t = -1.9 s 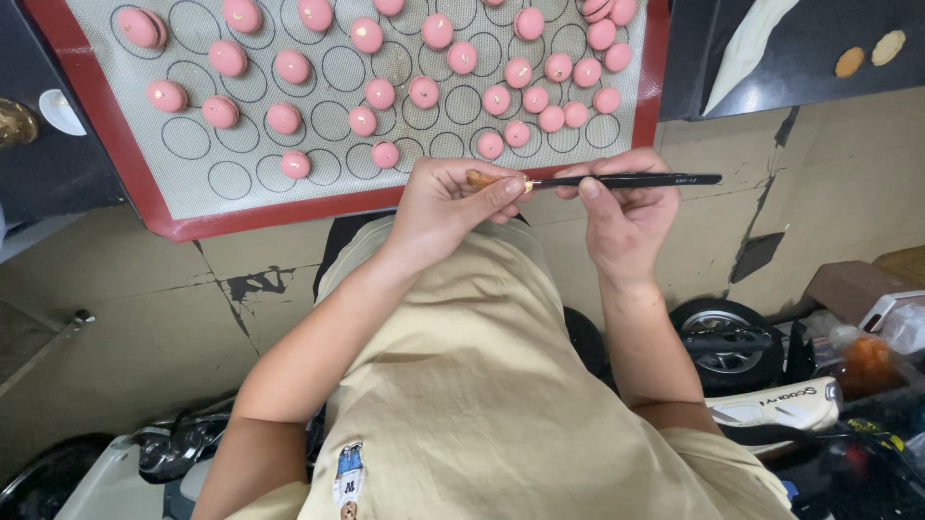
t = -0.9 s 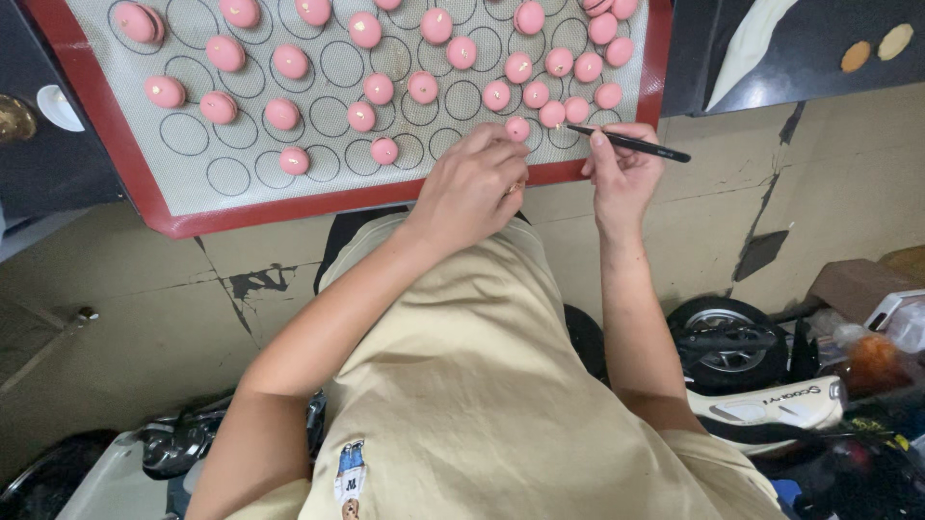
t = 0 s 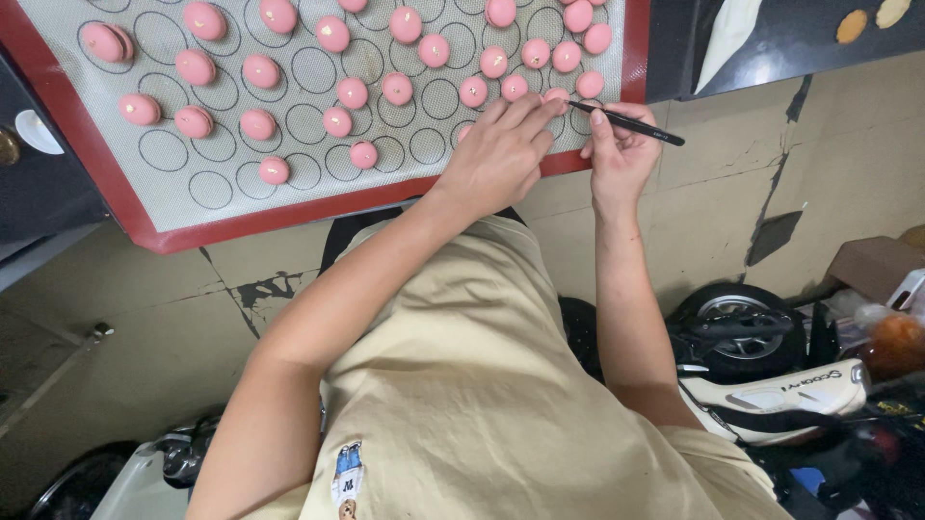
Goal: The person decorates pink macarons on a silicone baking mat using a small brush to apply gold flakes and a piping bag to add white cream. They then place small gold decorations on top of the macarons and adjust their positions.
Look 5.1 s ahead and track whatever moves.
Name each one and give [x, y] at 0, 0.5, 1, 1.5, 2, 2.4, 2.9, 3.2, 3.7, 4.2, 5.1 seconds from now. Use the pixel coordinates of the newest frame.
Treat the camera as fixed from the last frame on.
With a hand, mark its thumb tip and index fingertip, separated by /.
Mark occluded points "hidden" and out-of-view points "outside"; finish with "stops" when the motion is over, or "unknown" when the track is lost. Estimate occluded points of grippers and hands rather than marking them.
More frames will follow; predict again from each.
black tweezers: [626, 123] [629, 119] [647, 118] [649, 117] [647, 119] [648, 119] [644, 121] [645, 127] [675, 162] [672, 167] [668, 173]
piece of gold leaf: hidden hidden hidden [534, 145] hidden hidden hidden hidden [528, 150] [521, 158] [522, 157]
left hand: [530, 161]/[540, 139] [533, 155]/[545, 130] [535, 150]/[547, 123] [536, 150]/[538, 138] [531, 152]/[553, 109] [535, 137]/[549, 99] [530, 153]/[543, 115] [537, 158]/[546, 132] [558, 160]/[569, 150] [553, 165]/[568, 153] [555, 165]/[563, 164]
right hand: [597, 113]/[609, 109] [601, 112]/[613, 105] [622, 107]/[633, 101] [625, 107]/[636, 99] [620, 110]/[631, 105] [622, 109]/[632, 105] [619, 112]/[630, 107] [623, 118]/[633, 110] [638, 161]/[662, 144] [635, 160]/[653, 147] [629, 167]/[649, 159]

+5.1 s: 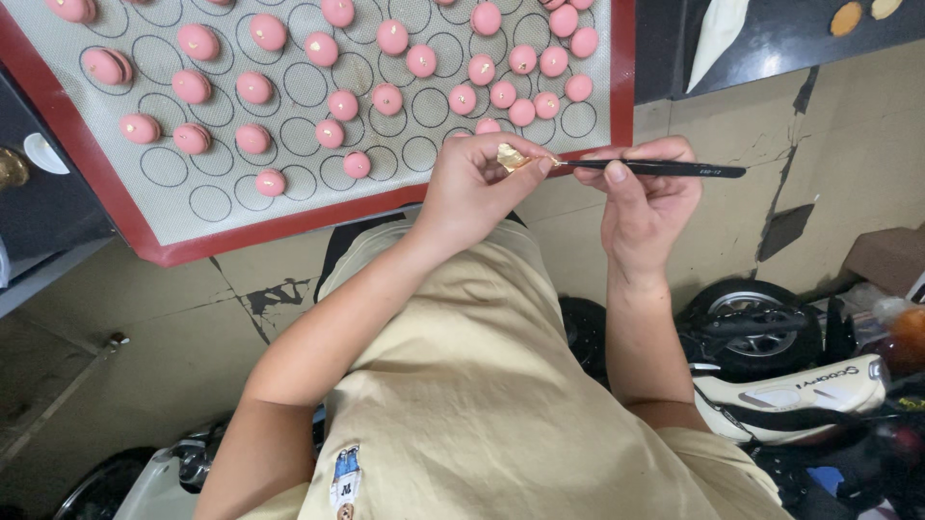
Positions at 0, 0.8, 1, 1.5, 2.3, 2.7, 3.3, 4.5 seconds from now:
black tweezers: [655, 168] [647, 165] [649, 166] [669, 134] [650, 118] [648, 121] [650, 117] [676, 146]
left hand: [544, 164]/[552, 163] [544, 163]/[550, 162] [545, 159]/[553, 160] [538, 163]/[538, 155] [565, 151]/[562, 141] [563, 150]/[559, 142] [560, 149]/[563, 131] [535, 147]/[549, 140]
right hand: [616, 163]/[636, 154] [613, 160]/[630, 150] [611, 159]/[631, 150] [636, 127]/[656, 118] [623, 108]/[642, 98] [620, 112]/[640, 102] [624, 111]/[644, 100] [644, 145]/[668, 131]

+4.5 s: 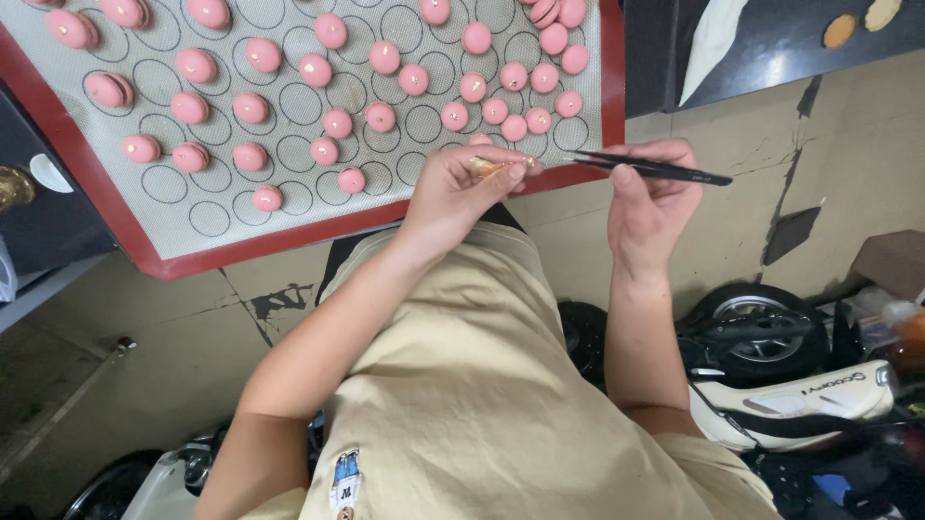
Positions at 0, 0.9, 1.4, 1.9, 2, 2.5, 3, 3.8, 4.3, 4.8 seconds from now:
black tweezers: [649, 168] [620, 181] [622, 174] [644, 89] [644, 89] [642, 89] [656, 89] [659, 86] [541, 152] [495, 161]
piece of gold leaf: [488, 168] [481, 179] [478, 176] hidden hidden hidden hidden [497, 171] [394, 168] [370, 171]
left hand: [516, 169]/[529, 162] [513, 182]/[523, 175] [512, 176]/[522, 167] [540, 143]/[551, 115] [542, 142]/[559, 102] [553, 132]/[568, 93] [553, 132]/[567, 96] [520, 174]/[528, 164] [423, 159]/[447, 145] [384, 168]/[387, 155]
right hand: [619, 166]/[641, 153] [586, 181]/[612, 168] [594, 172]/[616, 164] [616, 77]/[633, 76] [615, 76]/[631, 75] [615, 74]/[631, 70] [638, 72]/[652, 70] [640, 76]/[656, 68] [508, 157]/[526, 138] [461, 168]/[479, 149]

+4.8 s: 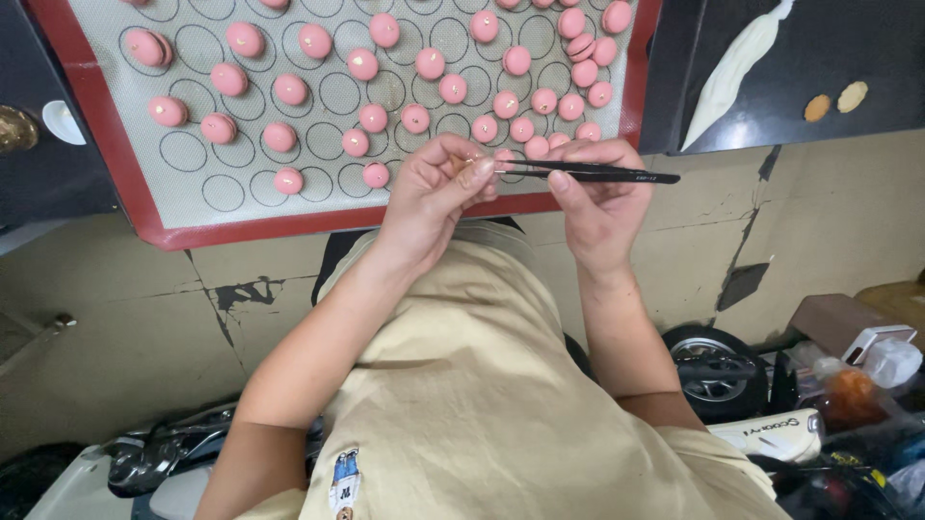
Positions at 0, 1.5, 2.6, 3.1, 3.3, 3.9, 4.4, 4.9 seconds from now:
black tweezers: [590, 172] [573, 181] [590, 65] [588, 59] [588, 58] [590, 56] [591, 57] [623, 65]
piece of gold leaf: [465, 165] [435, 176] hidden hidden hidden hidden hidden hidden
left hand: [482, 164]/[484, 152] [452, 175]/[468, 163] [481, 113]/[506, 74] [500, 93]/[511, 48] [499, 94]/[512, 48] [501, 92]/[508, 47] [503, 93]/[517, 56] [485, 91]/[511, 36]
right hand: [554, 174]/[576, 158] [541, 181]/[561, 169] [559, 63]/[575, 58] [554, 57]/[570, 49] [555, 57]/[571, 49] [557, 54]/[573, 46] [558, 55]/[573, 47] [587, 59]/[604, 51]

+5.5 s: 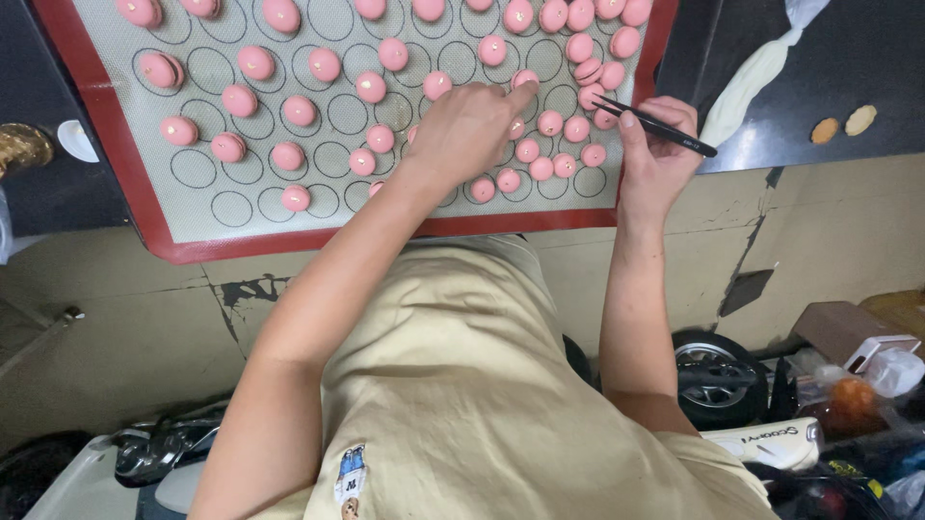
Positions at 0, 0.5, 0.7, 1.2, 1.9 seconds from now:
black tweezers: [655, 126] [629, 138] [607, 142] [613, 117] [694, 41]
piece of gold leaf: hidden [458, 134] [436, 137] [376, 165] hidden
left hand: [510, 125]/[526, 89] [492, 130]/[502, 117] [463, 133]/[475, 116] [398, 155]/[408, 152] [389, 221]/[389, 212]
right hand: [624, 118]/[643, 112] [607, 140]/[620, 125] [574, 143]/[594, 127] [588, 116]/[603, 105] [671, 78]/[697, 56]

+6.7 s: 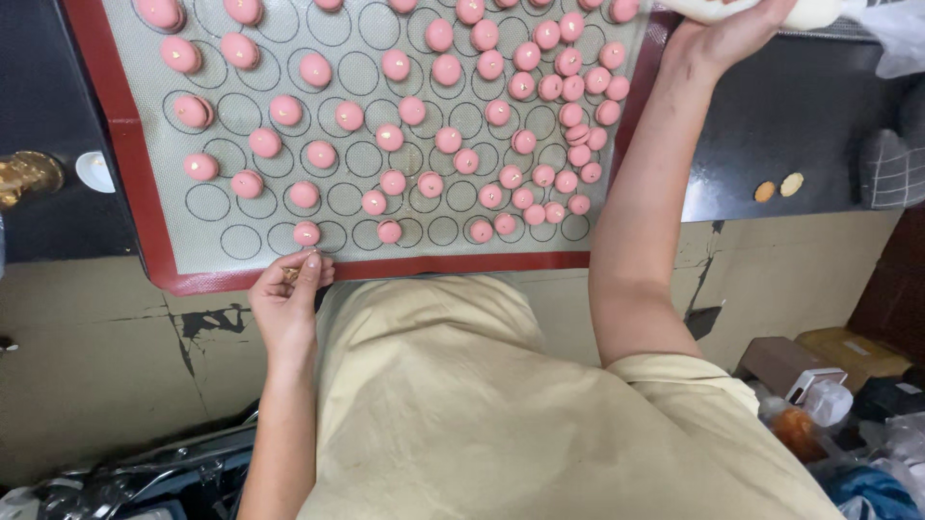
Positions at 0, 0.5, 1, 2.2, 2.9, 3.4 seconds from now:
piece of gold leaf: [291, 274] [299, 275] [304, 279] [327, 283] [336, 279] [339, 277]
piping bag of white cream: hidden hidden hidden [754, 125] [740, 132] [721, 159]
left hand: [313, 258]/[316, 253] [322, 259]/[325, 254] [325, 262]/[328, 257] [348, 268]/[350, 262] [356, 264]/[358, 259] [361, 263]/[362, 258]

